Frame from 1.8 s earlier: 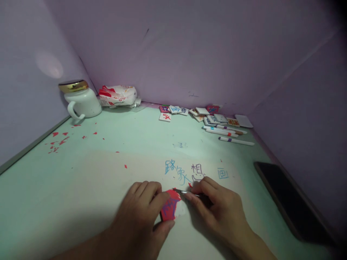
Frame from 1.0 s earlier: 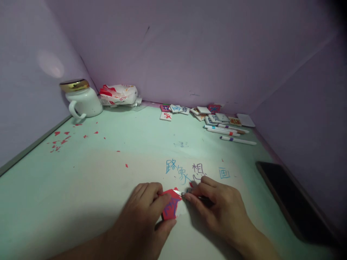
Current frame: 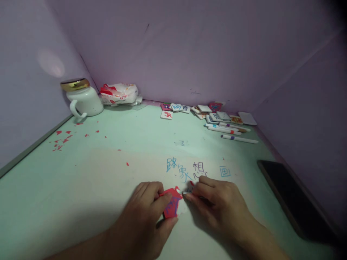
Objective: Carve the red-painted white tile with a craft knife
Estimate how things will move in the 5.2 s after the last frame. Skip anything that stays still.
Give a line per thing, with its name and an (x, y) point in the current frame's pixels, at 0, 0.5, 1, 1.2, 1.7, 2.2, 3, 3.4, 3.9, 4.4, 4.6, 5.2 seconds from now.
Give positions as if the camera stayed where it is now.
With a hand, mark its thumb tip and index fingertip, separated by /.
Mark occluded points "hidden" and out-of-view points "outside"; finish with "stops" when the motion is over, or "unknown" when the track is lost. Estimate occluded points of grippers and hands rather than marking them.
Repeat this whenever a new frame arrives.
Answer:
craft knife: (190, 195) (191, 192) (192, 188) (191, 185) (192, 189) (193, 190) (194, 190) (193, 191) (192, 192) (191, 193) (191, 192) (193, 191)
left hand: (166, 211)/(175, 201) (166, 211)/(174, 204) (165, 210)/(175, 201) (164, 210)/(176, 201) (166, 208)/(176, 200) (168, 209)/(174, 201) (169, 208)/(175, 202) (169, 210)/(174, 204) (174, 220)/(173, 206) (172, 217)/(173, 208) stops
right hand: (190, 193)/(196, 203) (192, 191)/(196, 198) (194, 187)/(193, 190) (195, 187)/(194, 192) (191, 187)/(191, 190) (191, 187)/(191, 190) (190, 187)/(190, 191) (191, 188)/(190, 192) (190, 189)/(190, 191) (192, 189)/(193, 195) (191, 188)/(194, 196) (191, 187)/(191, 189)

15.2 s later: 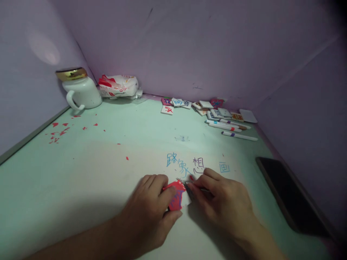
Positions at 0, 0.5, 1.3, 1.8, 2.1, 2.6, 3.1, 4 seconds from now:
right hand: (191, 183)/(195, 192) (194, 186)/(195, 193) (194, 182)/(193, 185) (193, 183)/(192, 187) (192, 183)/(192, 188) (192, 186)/(194, 194) (193, 182)/(192, 187) (189, 183)/(191, 184)

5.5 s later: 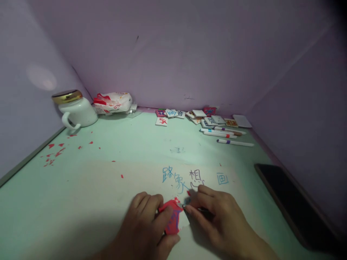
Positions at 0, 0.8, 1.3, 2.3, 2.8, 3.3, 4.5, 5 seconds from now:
red-painted white tile: (173, 217) (169, 215) (171, 215) (170, 214) (170, 213) (172, 212) (170, 212) (168, 212)
craft knife: (194, 209) (192, 201) (194, 199) (209, 213) (218, 221) (218, 223) (222, 217) (210, 213)
left hand: (166, 226)/(172, 215) (174, 234)/(167, 216) (167, 222)/(169, 221) (165, 229)/(172, 210) (163, 228)/(169, 213) (168, 225)/(171, 212) (167, 223)/(170, 209) (165, 223)/(169, 204)
right hand: (190, 205)/(196, 218) (191, 201)/(191, 204) (194, 200)/(193, 202) unknown

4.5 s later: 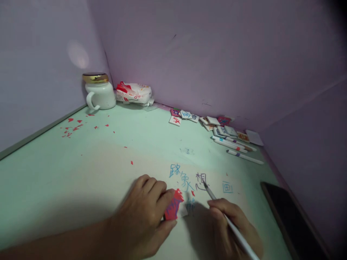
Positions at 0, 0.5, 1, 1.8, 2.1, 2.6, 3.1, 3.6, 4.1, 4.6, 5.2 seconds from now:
craft knife: (228, 220) (217, 213) (199, 200) (197, 203) (199, 205) (201, 207) (199, 203) (203, 195) (200, 199) (196, 199) (195, 201)
left hand: (170, 214)/(174, 201) (167, 214)/(174, 197) (167, 206)/(175, 193) (166, 204)/(176, 190) (167, 205)/(175, 189) (168, 205)/(175, 190) (168, 204)/(174, 190) (168, 205)/(175, 191) (167, 209)/(177, 196) (166, 217)/(178, 203) (167, 217)/(178, 204)
right hand: (211, 206)/(205, 211) (214, 198)/(209, 200) (200, 200)/(193, 200) (198, 202)/(196, 207) (199, 203)/(198, 211) (199, 206)/(199, 215) (198, 198)/(193, 202) (205, 194)/(200, 195) (200, 197)/(196, 199) (198, 198)/(193, 198) (197, 199)/(193, 203)

